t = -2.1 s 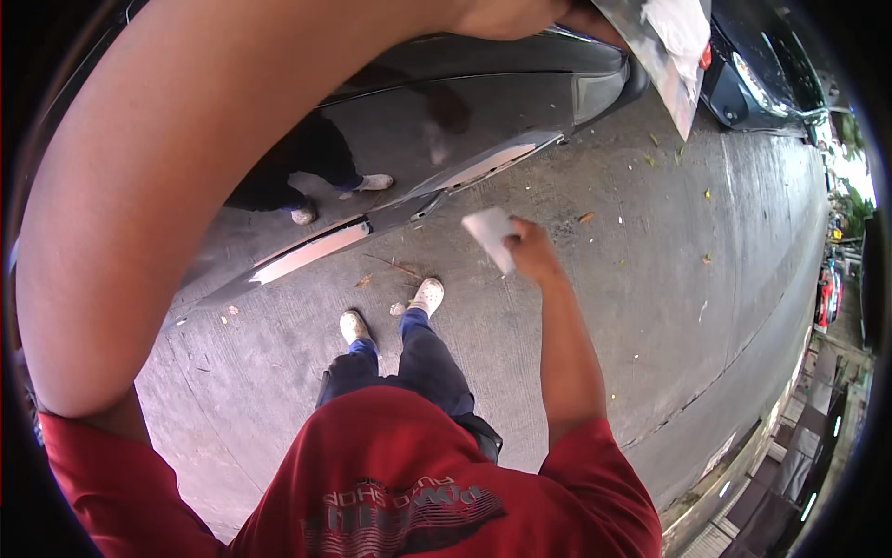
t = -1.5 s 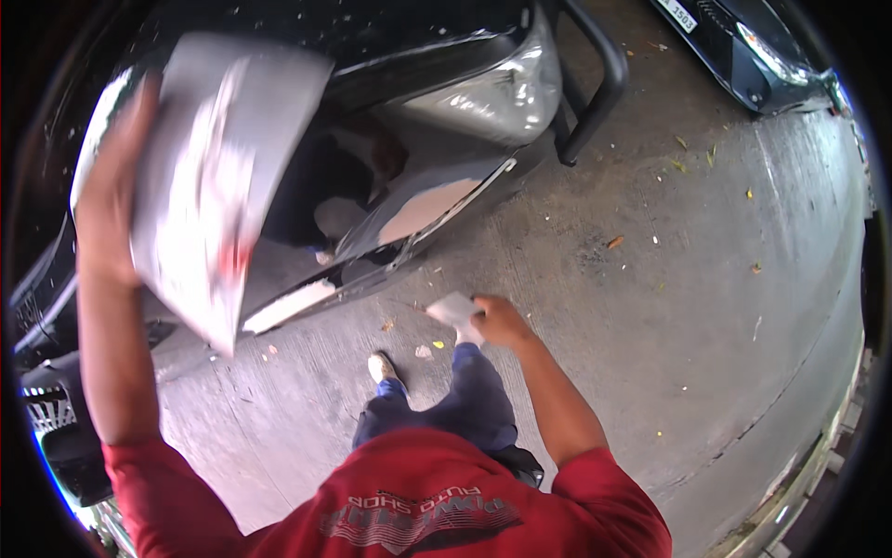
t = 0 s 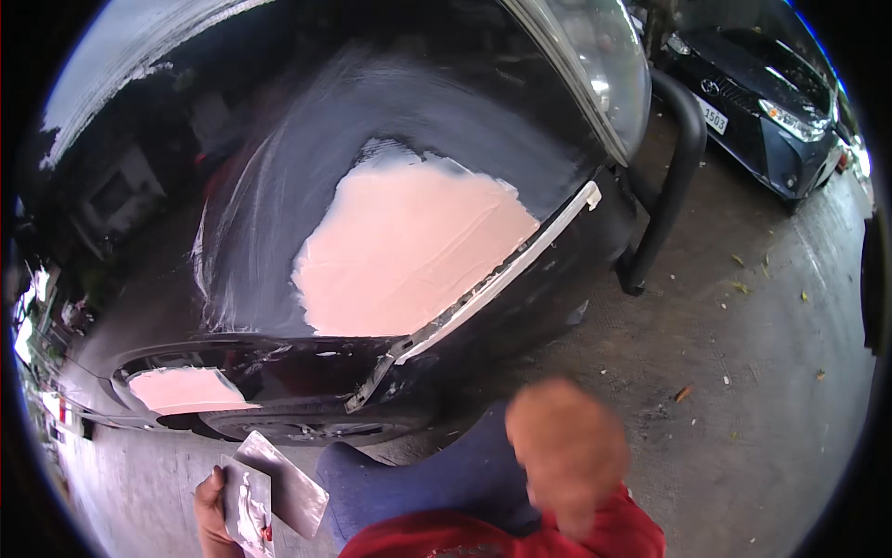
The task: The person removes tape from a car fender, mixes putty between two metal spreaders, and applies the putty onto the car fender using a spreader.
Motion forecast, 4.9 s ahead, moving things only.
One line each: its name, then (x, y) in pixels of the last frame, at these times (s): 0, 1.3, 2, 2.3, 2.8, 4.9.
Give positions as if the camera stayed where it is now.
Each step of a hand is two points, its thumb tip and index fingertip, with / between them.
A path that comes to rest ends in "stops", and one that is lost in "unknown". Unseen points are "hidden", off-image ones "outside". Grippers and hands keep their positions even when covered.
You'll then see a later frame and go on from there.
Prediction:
metal putty spreader: (248, 508) (253, 511) (262, 518) (265, 520) (262, 524) (226, 485)
metal putty spreader: (288, 484) (289, 483) (297, 488) (298, 487) (288, 491) (263, 473)
left hand: (210, 460)/(241, 457) (213, 469)/(246, 469) (219, 478)/(247, 472) (222, 482)/(250, 478) (217, 490)/(247, 481) (194, 456)/(215, 450)
right hand: (520, 455)/(530, 443) (386, 416)/(412, 405) (392, 472)/(408, 455) (390, 416)/(407, 405) (399, 470)/(407, 455) (648, 206)/(609, 218)

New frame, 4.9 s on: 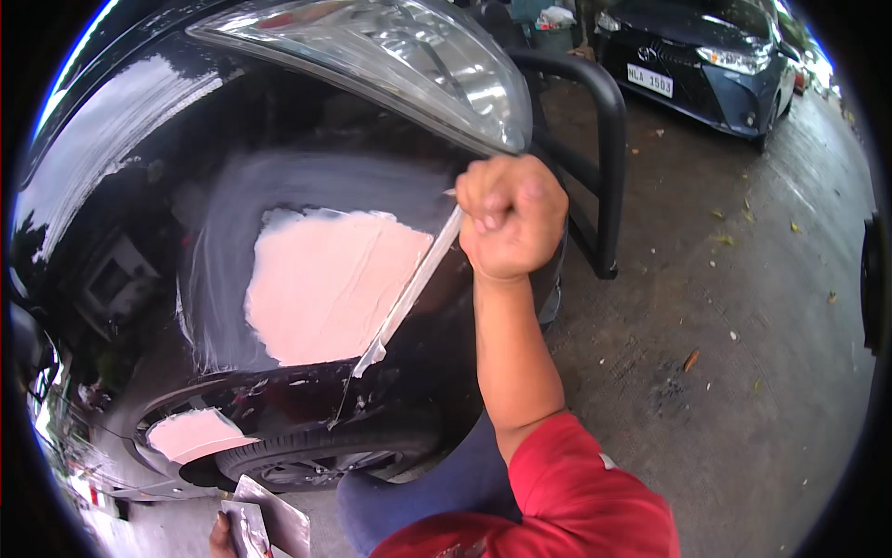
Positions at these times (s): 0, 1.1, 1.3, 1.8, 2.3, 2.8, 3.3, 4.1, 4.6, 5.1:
metal putty spreader: (247, 531) (321, 519) (345, 516) (309, 526) (289, 545) (291, 540) (297, 528) (276, 523) (391, 510) (404, 494)
metal putty spreader: (280, 518) (365, 499) (390, 496) (458, 437) (542, 409) (455, 464) (318, 494) (320, 497) (405, 470) (444, 471)
left hand: (213, 507)/(233, 501) (290, 477)/(322, 470) (308, 475)/(340, 473) (268, 515)/(293, 504) (250, 536)/(275, 523) (256, 533)/(280, 519) (260, 521)/(284, 501) (290, 556)/(256, 515) (394, 541)/(410, 526) (398, 511)/(420, 500)
right hand: (543, 187)/(513, 213) (383, 491)/(373, 476) (381, 484)/(372, 483) (463, 444)/(448, 430) (535, 404)/(539, 396) (454, 466)/(454, 456) (315, 486)/(301, 479) (324, 493)/(310, 479) (414, 485)/(395, 460) (459, 477)/(439, 447)

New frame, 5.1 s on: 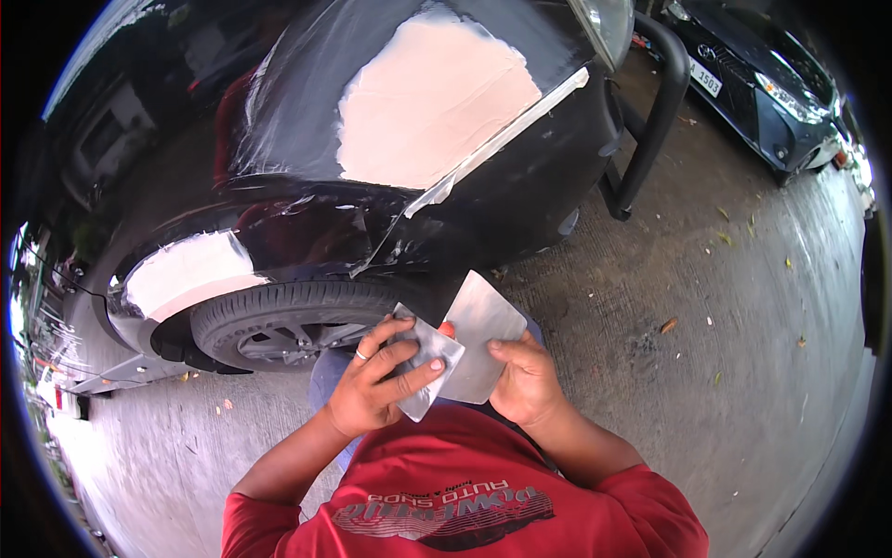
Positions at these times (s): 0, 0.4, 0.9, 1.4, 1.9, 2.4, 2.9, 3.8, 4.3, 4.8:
metal putty spreader: (422, 361) (387, 342) (398, 317) (417, 327) (419, 321) (425, 321) (422, 307) (431, 321) (423, 305) (430, 328)
metal putty spreader: (477, 335) (545, 289) (431, 377) (494, 306) (465, 323) (474, 329) (462, 342) (498, 324) (464, 340) (507, 308)
left hand: (406, 384)/(446, 365) (380, 370)/(387, 321) (380, 312)/(416, 303) (385, 299)/(420, 285) (405, 299)/(423, 289) (407, 295)/(427, 286) (407, 293)/(428, 284) (416, 295)/(434, 285) (405, 288)/(430, 279) (414, 297)/(431, 290)
right hand: (492, 343)/(474, 308) (564, 311)/(556, 263) (430, 413)/(406, 411) (511, 335)/(487, 306) (498, 352)/(439, 336) (509, 349)/(448, 336) (494, 364)/(441, 343) (500, 355)/(452, 340) (476, 361)/(438, 346) (524, 333)/(482, 316)

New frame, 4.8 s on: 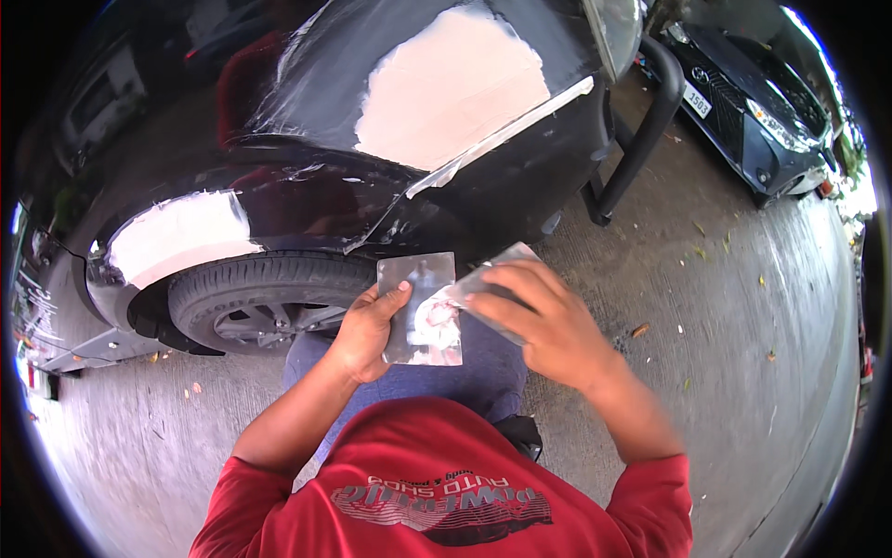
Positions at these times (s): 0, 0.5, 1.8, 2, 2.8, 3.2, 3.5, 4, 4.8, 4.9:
metal putty spreader: (420, 310) (421, 305) (423, 302) (422, 299) (421, 280) (420, 305) (428, 310) (422, 294) (432, 310) (439, 308)
metal putty spreader: (499, 292) (472, 314) (478, 289) (471, 314) (463, 322) (484, 316) (490, 287) (489, 304) (510, 285) (513, 282)
left hand: (406, 277)/(422, 273) (412, 274)/(427, 275) (408, 271)/(429, 267) (408, 272)/(428, 267) (407, 263)/(431, 255) (400, 275)/(423, 267) (415, 273)/(433, 273) (413, 269)/(431, 267) (422, 273)/(437, 273) (430, 274)/(446, 273)
right hand: (514, 317)/(476, 297) (483, 340)/(442, 332) (507, 320)/(469, 301) (502, 335)/(452, 325) (480, 348)/(443, 333) (491, 343)/(477, 322) (503, 323)/(464, 304) (489, 335)/(441, 320) (520, 316)/(489, 296) (505, 323)/(473, 307)

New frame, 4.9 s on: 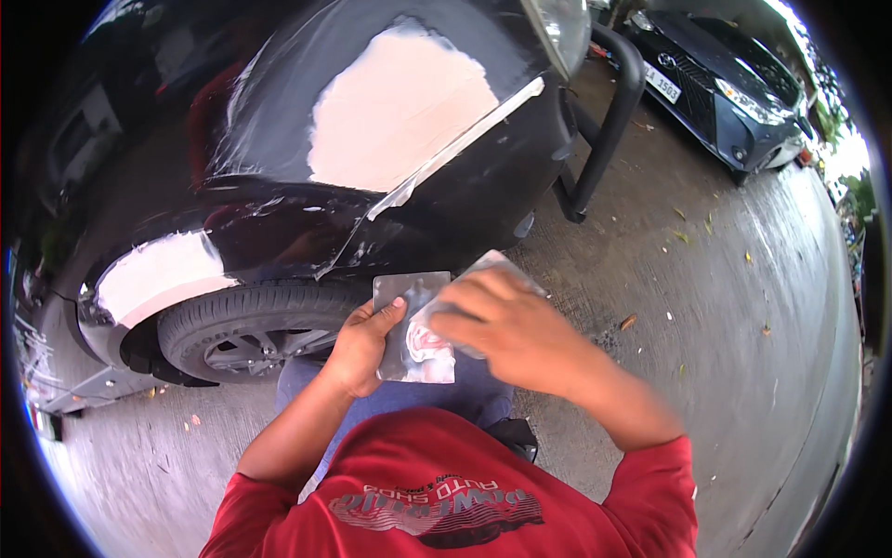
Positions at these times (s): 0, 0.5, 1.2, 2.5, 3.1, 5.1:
metal putty spreader: (414, 326) (400, 309) (416, 318) (401, 314) (394, 303) (401, 284)
metal putty spreader: (482, 296) (495, 301) (493, 319) (473, 320) (452, 316) (488, 327)
left hand: (402, 294)/(418, 292) (394, 287)/(414, 279) (394, 287)/(419, 287) (377, 280)/(405, 275) (379, 277)/(398, 270) (378, 251)/(401, 252)
right hand: (477, 337)/(445, 324) (449, 356)/(425, 340) (500, 349)/(479, 325) (491, 346)/(463, 323) (477, 339)/(422, 323) (510, 354)/(471, 335)

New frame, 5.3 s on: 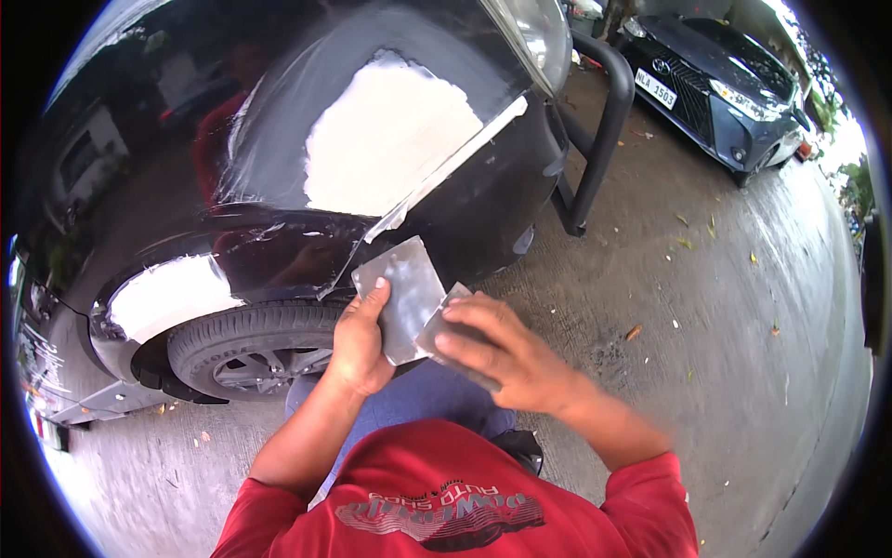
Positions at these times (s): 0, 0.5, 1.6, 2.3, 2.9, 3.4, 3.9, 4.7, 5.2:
metal putty spreader: (403, 297) (395, 321) (398, 317) (397, 336) (370, 318) (398, 338) (374, 345) (362, 338) (457, 265)
metal putty spreader: (460, 338) (477, 318) (446, 339) (428, 362) (401, 349) (413, 345) (426, 342) (449, 329) (539, 273)
left hand: (381, 275)/(404, 270) (380, 298)/(397, 286) (382, 296)/(402, 286) (388, 310)/(402, 300) (351, 298)/(366, 289) (362, 315)/(381, 304) (361, 322)/(376, 314) (344, 313)/(369, 300) (451, 234)/(470, 235)
right hand: (460, 361)/(436, 340) (490, 335)/(463, 310) (454, 361)/(417, 340) (450, 350)/(409, 346) (408, 347)/(373, 341) (459, 354)/(439, 335) (434, 375)/(401, 364) (460, 354)/(435, 340) (546, 308)/(502, 271)

